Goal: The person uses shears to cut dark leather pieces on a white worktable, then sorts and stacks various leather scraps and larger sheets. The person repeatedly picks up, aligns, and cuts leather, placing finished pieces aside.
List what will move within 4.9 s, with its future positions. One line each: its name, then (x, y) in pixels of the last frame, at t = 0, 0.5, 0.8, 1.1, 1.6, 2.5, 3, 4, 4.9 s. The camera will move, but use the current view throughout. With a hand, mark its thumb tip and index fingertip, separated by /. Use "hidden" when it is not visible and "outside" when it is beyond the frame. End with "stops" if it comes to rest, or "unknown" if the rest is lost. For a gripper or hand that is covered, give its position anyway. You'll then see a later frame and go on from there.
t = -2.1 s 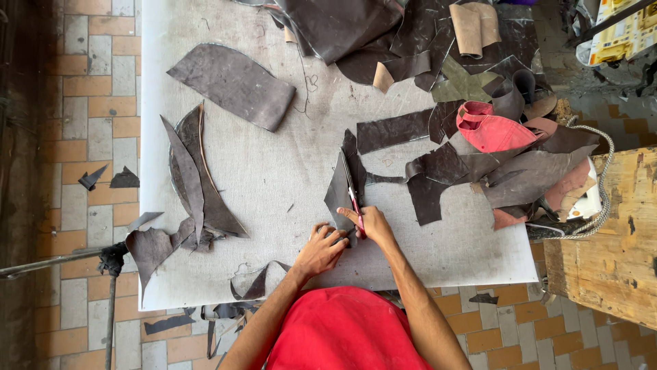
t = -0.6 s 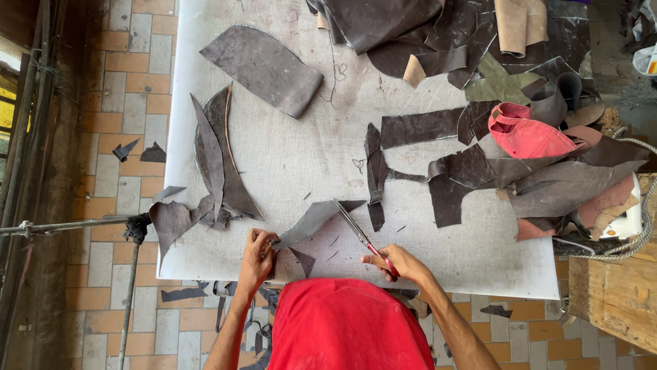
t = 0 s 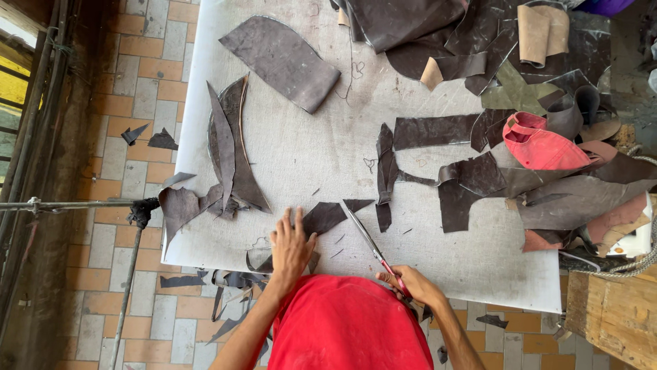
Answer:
red-handled shears: (378, 254) (381, 263) (382, 257) (378, 264) (365, 242) (358, 224) (355, 219) (360, 218) (363, 233)
small angular dark leather piece: (323, 217) (321, 200) (325, 185) (320, 170) (320, 168) (324, 175) (326, 178) (318, 200) hidden
bunch of gray leather scraps: (182, 208) (182, 208) (182, 208) (182, 208) (182, 208) (182, 208) (182, 208) (182, 208) (210, 234)
left hand: (312, 234)/(297, 210) (311, 203)/(323, 191) (327, 145)/(348, 128) (334, 212)/(327, 191) (332, 202)/(328, 194) (337, 211)/(334, 206) (337, 215)/(334, 209) (310, 224)/(306, 217) (211, 235)/(212, 223)
right hand: (379, 275)/(394, 289) (379, 285)/(397, 297) (380, 276)/(394, 293) (379, 284)/(394, 300) (363, 259)/(375, 277) (348, 239)/(371, 254) (344, 231)/(367, 247) (354, 240)/(373, 251) (361, 261)/(375, 261)

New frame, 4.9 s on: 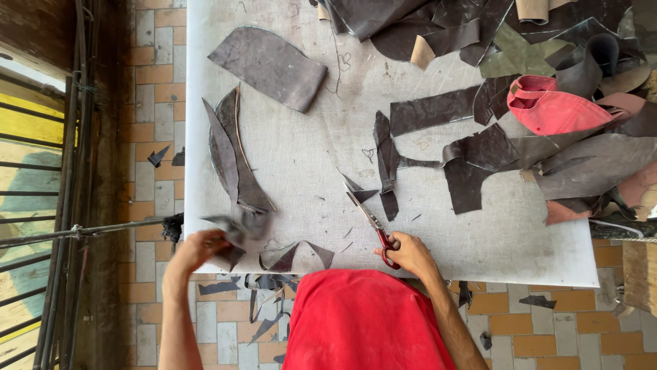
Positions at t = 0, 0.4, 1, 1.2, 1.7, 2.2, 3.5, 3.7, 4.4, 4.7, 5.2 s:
red-handled shears: (375, 224) (375, 223) (351, 192) (363, 204) stops
bunch of gray leather scraps: (226, 242) (263, 256) (290, 243) (308, 224) (282, 232) (371, 229) (644, 218) (647, 214) (633, 202) stops
thin twisted leather scrap: (294, 256) (309, 249) hidden hidden hidden hidden hidden hidden hidden hidden hidden
left hand: (228, 242)/(228, 231) (309, 257)/(300, 235) (319, 249)/(318, 245) (326, 228)/(321, 226) (292, 238)/(289, 224) (366, 235)/(368, 225) (334, 245)/(331, 220) (330, 245)/(326, 221) (326, 246)/(323, 224) (309, 242)/(297, 220) (319, 259)/(300, 220)
right hand: (375, 252)/(390, 251) (377, 253)/(392, 252) (348, 253)/(355, 212) (338, 269)/(333, 209) (373, 267)/(372, 244) (359, 280)/(369, 209) (630, 213)/outside (647, 213)/outside (541, 248)/(540, 209) (507, 226)/(515, 208) (421, 119)/(428, 76)

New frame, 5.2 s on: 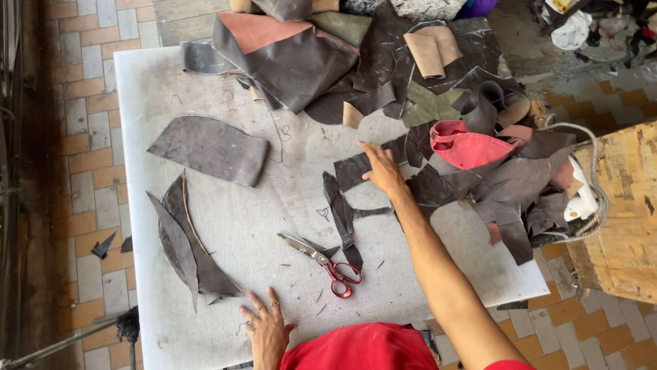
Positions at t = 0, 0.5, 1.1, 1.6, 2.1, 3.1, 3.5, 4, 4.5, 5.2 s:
L-shaped dark leather strip: (370, 164) (382, 127) (371, 226) (314, 221) (265, 176) stops
long dark leather strip with tan backing: (370, 103) (370, 103) (370, 103) (370, 103) (370, 103) (393, 140) (408, 106) stops
short curved dark leather piece with tan backing: hidden (351, 156) (332, 159) (332, 159) (332, 159) (332, 159) (332, 159) (386, 150) (394, 160) (394, 160)
large dark leather panel with reddish backing: (287, 60) (287, 60) (287, 60) (287, 60) (287, 60) (287, 60) (287, 60) (287, 60) (287, 60) (273, 50)
left hand: (294, 324)/(268, 288) (299, 323)/(269, 289) (347, 263)/(345, 231) (248, 259)/(247, 248) (243, 252)/(217, 236) (280, 280)/(275, 271) (303, 301)/(289, 277) (304, 305)/(293, 280) (304, 313)/(293, 279) (308, 320)/(293, 285)
right hand: (363, 171)/(359, 135) (393, 122)/(390, 112) (406, 214)/(389, 192) (380, 183)/(378, 181) (381, 138)/(388, 126) (429, 136)/(434, 130) (369, 166)/(360, 140) (401, 146)/(404, 152) (410, 135)/(419, 125) (301, 74)/(303, 69)

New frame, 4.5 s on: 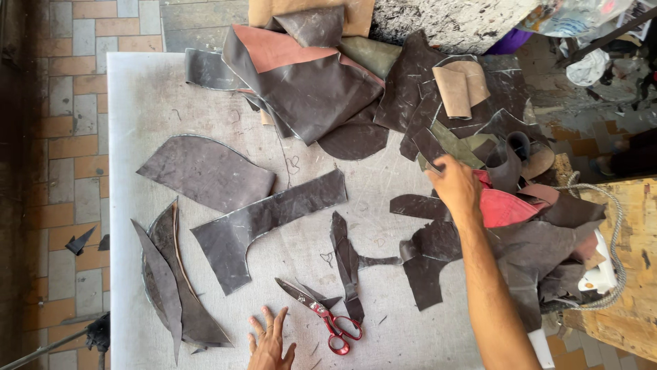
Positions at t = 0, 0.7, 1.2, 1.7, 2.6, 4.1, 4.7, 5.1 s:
red-handled shears: (323, 312) (323, 312) (323, 312) (323, 312) (323, 312) hidden (338, 273) (446, 251)
large dark leather panel with reddish backing: (303, 82) (290, 67) (393, 165) outside (357, 282) (283, 312) (247, 332) (271, 328)
narrow branching dark leather offcut: (347, 262) (347, 262) (347, 262) (347, 262) (347, 262) (347, 262) (347, 246) (422, 261)
left hand: (293, 348)/(285, 309) (296, 352)/(283, 312) (298, 290)/(237, 252) (410, 325)/(390, 318) (221, 287)/(231, 271) (297, 293)/(293, 275) (178, 349)/(174, 331) (283, 312)/(279, 293)
right hand: (428, 175)/(438, 165) (320, 100)/(324, 96) (522, 116)/(526, 101) (409, 271)/(425, 241) (502, 231)/(488, 219) (341, 336)/(343, 330) (339, 285)/(340, 267) (437, 257)/(449, 244)

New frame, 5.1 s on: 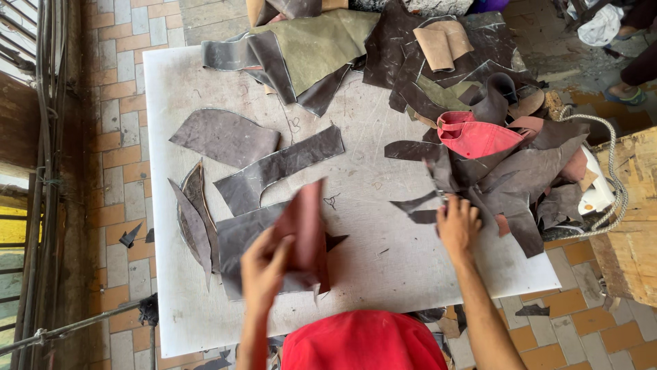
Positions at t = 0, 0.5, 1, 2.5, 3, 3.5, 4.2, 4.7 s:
red-handled shears: (446, 197) (470, 217) stops
large dark leather panel with reddish backing: (279, 247) (326, 236) stops
large dark leather panel with olive backing: (320, 47) (320, 47) (320, 47) outside outside (450, 173) (297, 219) (312, 240)
narrow branching dark leather offcut: (421, 206) (450, 192) stops
left hand: (290, 239)/(286, 226) (354, 240)/(346, 214) (315, 237)/(307, 214) (305, 222)/(278, 199) (286, 174)/(275, 157) (264, 154)/(261, 144) (243, 260)/(221, 244) (242, 256)/(216, 246)
right hand: (439, 206)/(449, 193) (469, 215)/(463, 218) (326, 237)/(322, 214) outside unknown

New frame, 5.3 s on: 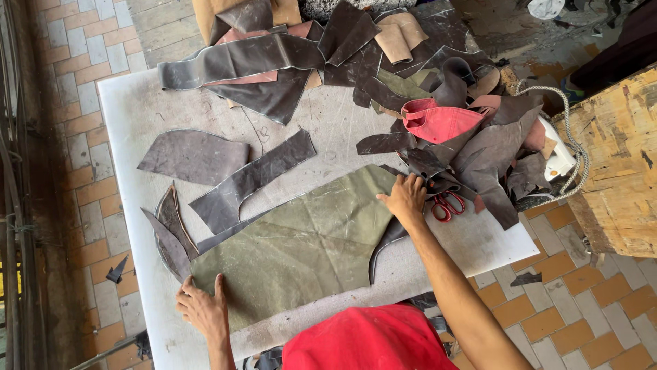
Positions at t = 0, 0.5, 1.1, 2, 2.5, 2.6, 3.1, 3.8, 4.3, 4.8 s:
large dark leather panel with reddish backing: (388, 238) (388, 238) (286, 197) (261, 211) (344, 212) (288, 230) (260, 264) (374, 171) (392, 216) (396, 213)
large dark leather panel with olive backing: (296, 249) (300, 248) (319, 245) (315, 241) (291, 253) (261, 265) (254, 307) (384, 224) (436, 268) (436, 265)
left hand: (222, 276)/(187, 278) (213, 289)/(183, 297) (221, 287)/(191, 292) (222, 283)/(192, 291) (211, 295)/(179, 306) (208, 300)/(179, 308) (206, 305)/(182, 305) (231, 294)/(216, 276) (262, 279)/(255, 254) (314, 259)/(316, 245)
right hand: (377, 195)/(399, 179) (386, 198)/(395, 178) (416, 198)/(431, 176) (412, 197)/(424, 176) (346, 212)/(351, 189) (293, 237)/(297, 211) (311, 240)/(324, 223) (387, 158)/(381, 135) (377, 294)/(376, 265) (372, 269)/(374, 256)

